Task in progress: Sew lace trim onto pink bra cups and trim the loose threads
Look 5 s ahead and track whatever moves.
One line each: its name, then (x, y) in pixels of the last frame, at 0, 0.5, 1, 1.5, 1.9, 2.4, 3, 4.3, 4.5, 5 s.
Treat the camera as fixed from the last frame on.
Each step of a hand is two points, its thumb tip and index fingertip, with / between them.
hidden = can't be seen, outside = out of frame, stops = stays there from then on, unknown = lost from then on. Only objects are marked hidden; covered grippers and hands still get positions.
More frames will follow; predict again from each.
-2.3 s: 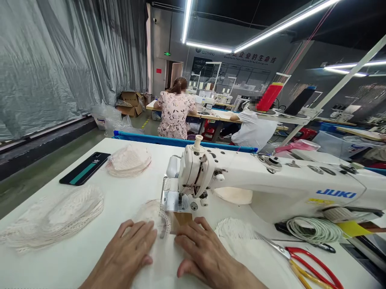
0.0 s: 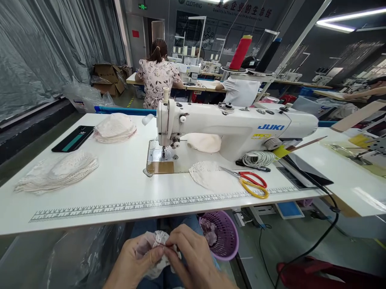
pale pink lace bra cup piece: (156, 251) (161, 245) (160, 251) (169, 269) (165, 264) (153, 195) (163, 170) (164, 160) (163, 154) (163, 153)
left hand: (164, 245)/(163, 251) (165, 240)/(164, 248) (165, 242)/(159, 260) (181, 261)/(164, 269) (178, 272)/(170, 279) (136, 189)/(146, 179) (154, 164)/(162, 170) unknown
right hand: (171, 248)/(169, 249) (179, 236)/(180, 243) (225, 250)/(213, 251) (173, 249)/(172, 251) (226, 239)/(215, 238) (166, 191)/(167, 194) (195, 162)/(192, 165) (167, 170)/(171, 162) (172, 161)/(169, 162) (175, 159)/(173, 165)

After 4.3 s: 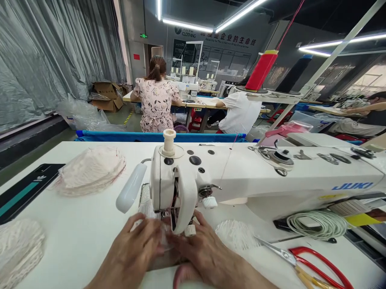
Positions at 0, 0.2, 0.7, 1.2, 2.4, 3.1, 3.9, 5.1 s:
pale pink lace bra cup piece: (160, 237) (158, 228) (158, 227) (159, 228) (149, 207) (153, 216) (151, 215) (154, 226)
right hand: (165, 270)/(172, 240) (173, 251)/(169, 248) (180, 245)/(176, 255) (176, 252)/(180, 260) (168, 248)/(182, 239) (179, 238)/(194, 233) (175, 249)/(186, 244) (171, 250)/(177, 237)

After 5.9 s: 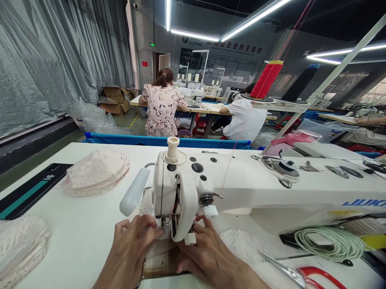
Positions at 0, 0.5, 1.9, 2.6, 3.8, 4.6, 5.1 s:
pale pink lace bra cup piece: (154, 229) (152, 221) (139, 218) outside hidden hidden hidden
left hand: (146, 236)/(164, 224) (151, 242)/(166, 234) (142, 246)/(146, 232) outside unknown
right hand: (173, 265)/(178, 250) (174, 263)/(187, 256) outside outside unknown

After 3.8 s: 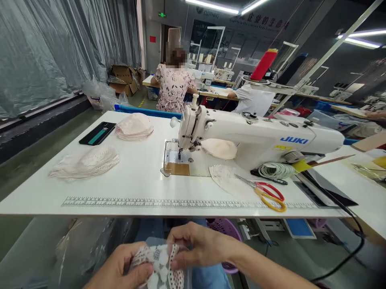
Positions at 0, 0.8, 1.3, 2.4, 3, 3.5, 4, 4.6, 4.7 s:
pale pink lace bra cup piece: (158, 265) (164, 253) (167, 250) (167, 172) (162, 169) (159, 162) (160, 158) stops
right hand: (170, 280)/(172, 264) (182, 259)/(181, 254) (185, 248)/(179, 243) (184, 171)/(180, 170) (193, 169)/(187, 169) (190, 166)/(185, 165) (186, 168)/(184, 162) stops

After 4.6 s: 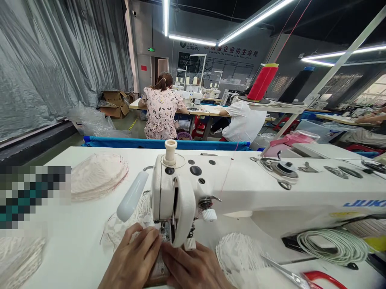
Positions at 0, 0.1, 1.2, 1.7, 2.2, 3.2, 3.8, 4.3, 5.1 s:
pale pink lace bra cup piece: (131, 225) (132, 224) hidden (218, 265) (236, 257) (250, 268) stops
pale pink lace bra cup piece: (246, 261) (246, 261) (239, 265) (255, 224) (222, 254) outside outside (154, 274) (160, 242)
right hand: (166, 273)/(163, 252) (165, 273)/(162, 249) outside outside outside outside (166, 283)/(156, 261) outside/(162, 266) (171, 271)/(174, 271)

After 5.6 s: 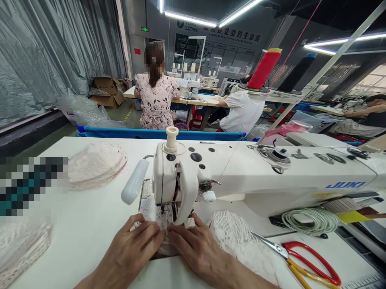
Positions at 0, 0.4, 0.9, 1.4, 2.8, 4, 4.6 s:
pale pink lace bra cup piece: (160, 223) (160, 222) (160, 221) (154, 212) (147, 197) outside outside
left hand: (156, 234)/(166, 234) (154, 245)/(161, 247) (154, 243)/(163, 245) (164, 240)/(169, 229) (149, 212)/(159, 213) outside (139, 238)/(149, 223)
right hand: (179, 236)/(171, 238) (175, 242)/(169, 245) (174, 244)/(169, 251) (165, 274)/(169, 235) (167, 234)/(174, 222) outside (171, 281)/(165, 282)

